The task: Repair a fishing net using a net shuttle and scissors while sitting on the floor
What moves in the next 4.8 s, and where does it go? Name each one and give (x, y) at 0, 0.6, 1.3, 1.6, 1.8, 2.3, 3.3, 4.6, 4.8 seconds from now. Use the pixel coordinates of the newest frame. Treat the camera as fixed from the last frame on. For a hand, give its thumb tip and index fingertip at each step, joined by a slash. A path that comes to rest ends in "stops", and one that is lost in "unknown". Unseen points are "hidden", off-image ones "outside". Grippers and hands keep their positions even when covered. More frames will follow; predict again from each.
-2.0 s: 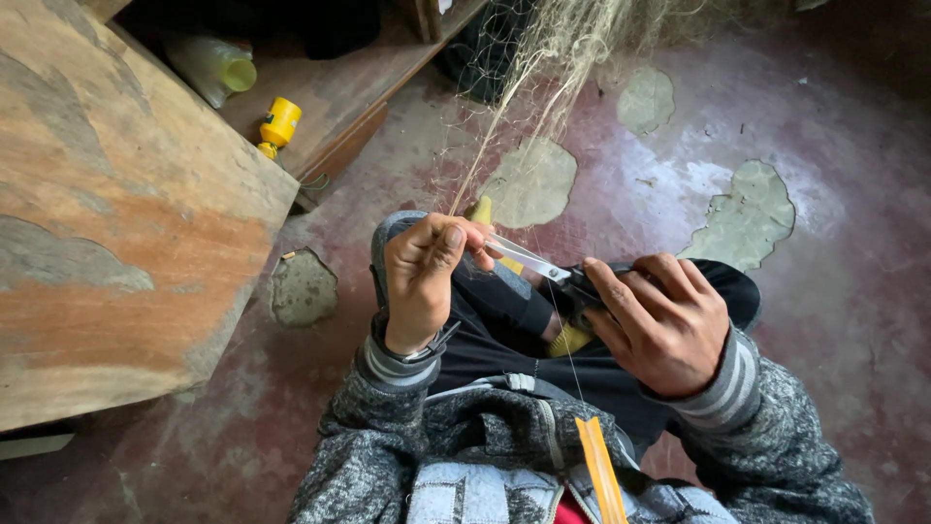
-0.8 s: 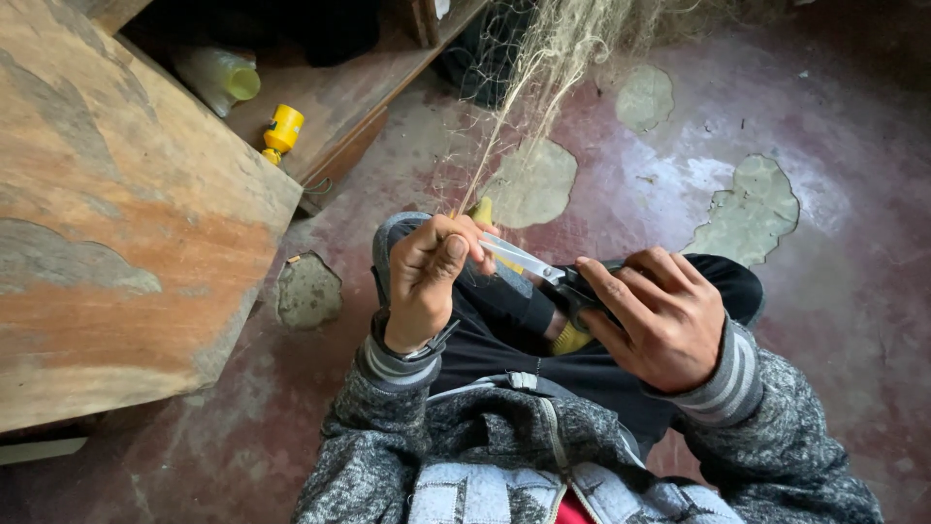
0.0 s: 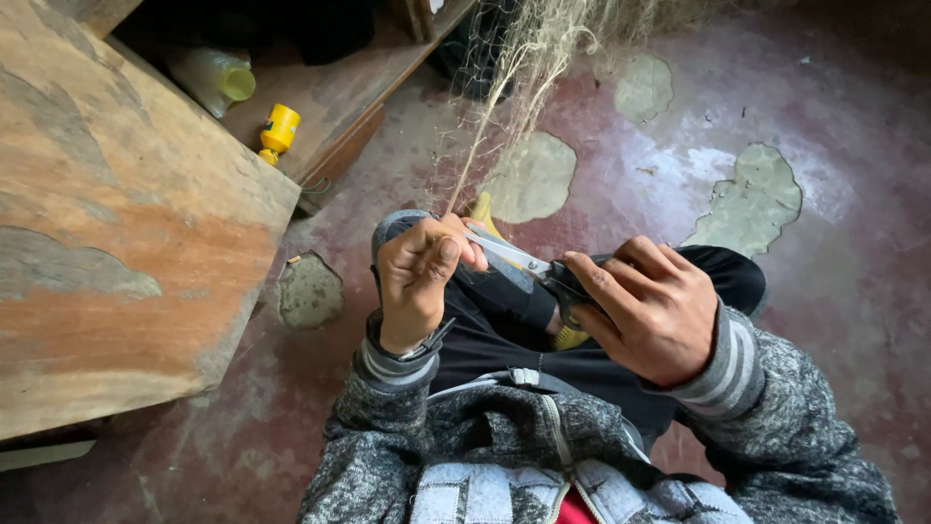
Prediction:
black-handled scissors: (544, 271) (545, 271) (560, 278) (582, 281) (637, 268) (593, 209) (563, 191) stops
orange-yellow net shuttle: (596, 457) (596, 457) (596, 457) (596, 457) (596, 457) (596, 457) (543, 166) (642, 238) (626, 243)
fishing net: (516, 80) (520, 82) (540, 80) (539, 84) (531, 77) (525, 79) (487, 7) (577, 59) (545, 67)
left hand: (451, 244)/(469, 267) (459, 247)/(473, 269) (475, 248)/(488, 274) (459, 245)/(477, 268) (445, 243)/(456, 258) (432, 208)/(454, 196) (383, 139)/(409, 159) (508, 171)/(518, 179) (485, 156)/(496, 171)
right hand: (577, 299)/(568, 256) (573, 302)/(567, 260) (591, 308)/(587, 273) (607, 310)/(606, 278) (660, 309)/(656, 266) (602, 205)/(609, 189) (531, 161)/(506, 142) (598, 206)/(589, 204) (583, 209)/(577, 205)

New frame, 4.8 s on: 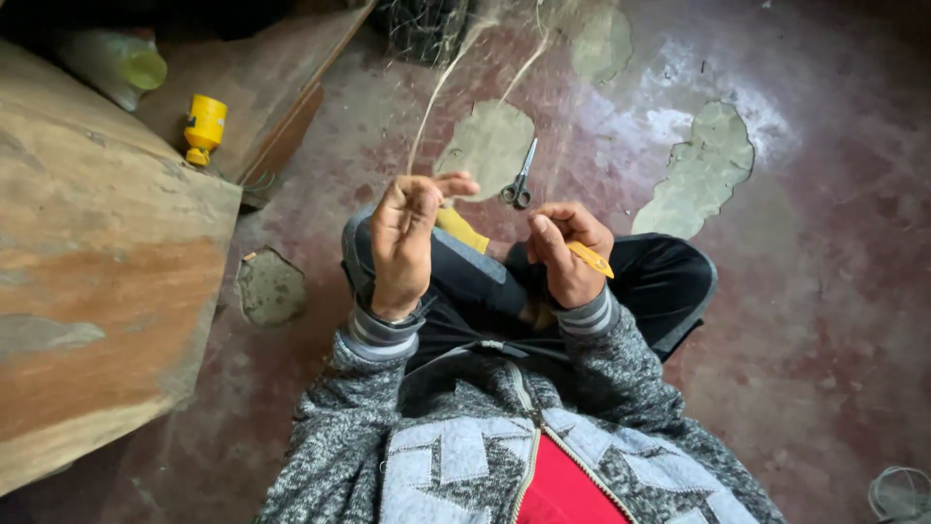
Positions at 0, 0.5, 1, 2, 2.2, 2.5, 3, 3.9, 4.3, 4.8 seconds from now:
orange-yellow net shuttle: (582, 253) (560, 254) (565, 285) (600, 358) (649, 367) (636, 375) (671, 355) (489, 272) (488, 265) (581, 300)
fishing net: (487, 76) (491, 86) (486, 88) (472, 116) (470, 117) (468, 124) (476, 128) (483, 126) (485, 116) (480, 113)
left hand: (428, 193)/(442, 203) (413, 205)/(425, 212) (420, 225)/(430, 232) (404, 241)/(417, 248) (409, 249)/(420, 258) (408, 256)/(422, 269) (409, 264)/(420, 279) (419, 278)/(431, 286) (415, 281)/(430, 293) (411, 274)/(421, 286)
right hand: (538, 219)/(532, 213) (520, 218)/(515, 217) (522, 287)/(526, 239) (606, 364)/(577, 349) (658, 376)/(640, 351) (642, 385)/(627, 346) (667, 366)/(646, 345) (450, 258)/(450, 258) (460, 246)/(463, 247) (582, 303)/(566, 290)

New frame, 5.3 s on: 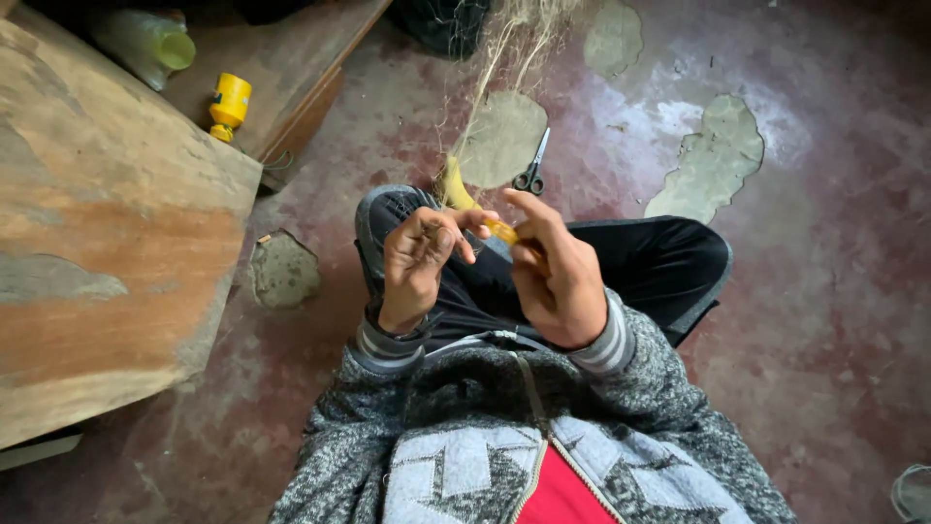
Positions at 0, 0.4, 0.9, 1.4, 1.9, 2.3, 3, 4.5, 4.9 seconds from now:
orange-yellow net shuttle: (503, 233) (505, 205) (500, 227) (513, 229) (561, 233) (653, 247) (579, 232) (459, 234) (478, 213)
fishing net: (505, 70) (511, 72) (509, 74) (519, 77) (501, 84) (484, 91) (483, 94) (472, 123) (489, 120)
left hand: (449, 230)/(455, 242) (460, 234)/(466, 242) (467, 234)/(472, 248) (467, 239)/(475, 250) (445, 236)/(457, 245) (441, 237)/(450, 222) (435, 249)/(448, 219) (421, 226)/(436, 266) (446, 223)/(449, 263)
right hand: (522, 247)/(510, 194) (515, 220)/(500, 188) (515, 245)/(513, 176) (503, 227)/(501, 214) (588, 234)/(571, 225) (679, 227)/(672, 223) (626, 186)/(587, 197) (494, 212)/(464, 215) (522, 195)/(486, 196)

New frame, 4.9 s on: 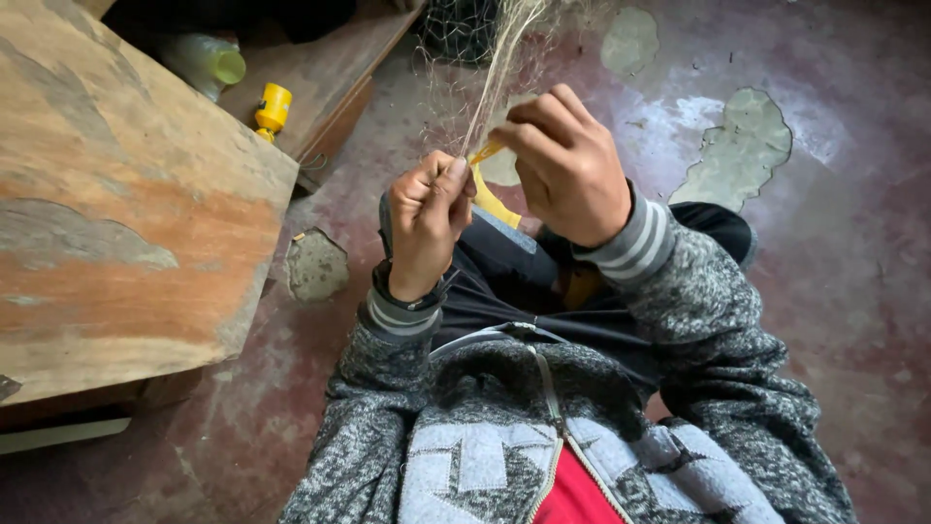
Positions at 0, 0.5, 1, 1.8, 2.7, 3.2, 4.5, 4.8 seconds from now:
orange-yellow net shuttle: (489, 150) (489, 158) (501, 172) (498, 129) (510, 145) (525, 169) (481, 166) (494, 140)
fishing net: (498, 63) (518, 57) (500, 62) (461, 69) (444, 83) (455, 79) (471, 67) (467, 67)
left hand: (460, 161)/(464, 203) (473, 165)/(479, 202) (454, 163)/(459, 199) (422, 181)/(442, 177) (409, 182)/(429, 185) (424, 191)/(436, 198) (445, 187)/(458, 179) (434, 176)/(452, 176)
right hand: (529, 131)/(496, 133) (505, 140)/(491, 137) (504, 173)/(497, 174) (493, 138)/(481, 136) (479, 151)/(458, 151) (537, 167)/(515, 149) (504, 171)/(491, 165) (510, 147)/(491, 122)

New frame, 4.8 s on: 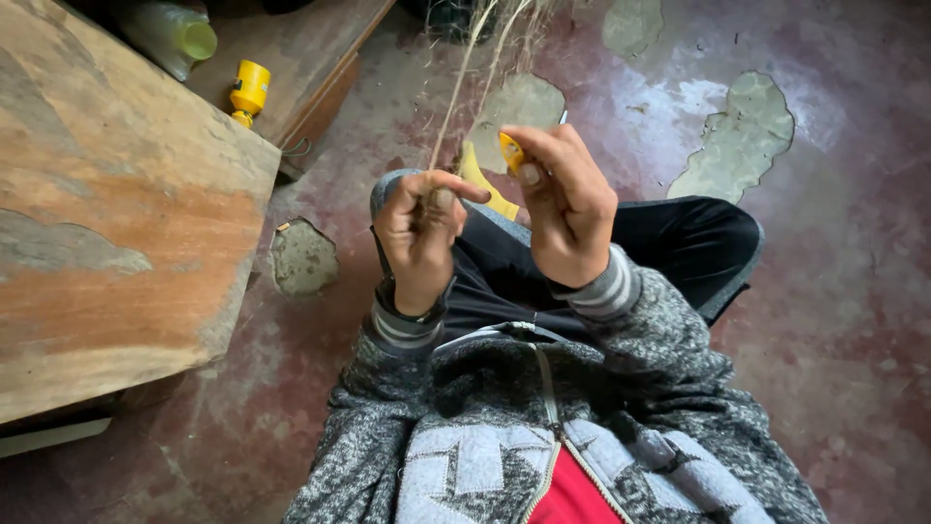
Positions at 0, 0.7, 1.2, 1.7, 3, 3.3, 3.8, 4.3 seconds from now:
orange-yellow net shuttle: (512, 151) (589, 121) (522, 161) (468, 157) (470, 191) (494, 202) (674, 239) (464, 240)
fishing net: (480, 65) (481, 73) (483, 77) (484, 69) (469, 83) (467, 79) (472, 65) (499, 44)
left hand: (441, 189)/(461, 188) (438, 198)/(458, 201) (445, 202)/(458, 204) (446, 204)/(458, 198) (436, 201)/(446, 199) (426, 199)/(444, 201) (426, 198)/(444, 204) (457, 229)/(452, 167)
right hand: (530, 161)/(508, 131) (619, 112)/(629, 105) (526, 159)/(518, 146) (467, 136)/(463, 131) (477, 174)/(481, 167) (512, 220)/(478, 140) (673, 211)/(707, 209) (463, 262)/(439, 252)

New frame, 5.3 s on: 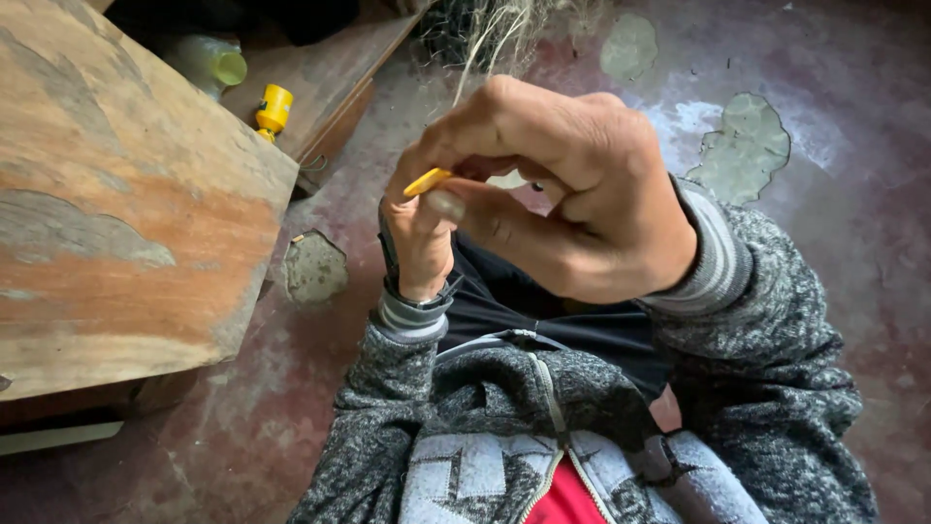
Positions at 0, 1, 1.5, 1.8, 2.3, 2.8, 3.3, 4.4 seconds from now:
orange-yellow net shuttle: (429, 180) (260, 214) (454, 159) (488, 149) (482, 164) (471, 177) (473, 198) (535, 143)
fishing net: (492, 44) (529, 21) (480, 61) (476, 69) (473, 76) (477, 79) (491, 75) (470, 82)
left hand: (447, 190)/(455, 153) (461, 180)/(461, 184) (441, 181)/(454, 183) (436, 176)/(451, 184) (438, 178)/(453, 184) (442, 178)/(453, 189) (458, 182)/(466, 191) (434, 216)/(430, 227)
right hand: (434, 194)/(409, 174) (495, 179)/(495, 189) (547, 170)/(542, 180) (516, 143)/(515, 149) (490, 169)/(483, 159) (487, 177)/(473, 175) (487, 186)/(474, 176) (528, 158)/(516, 162)

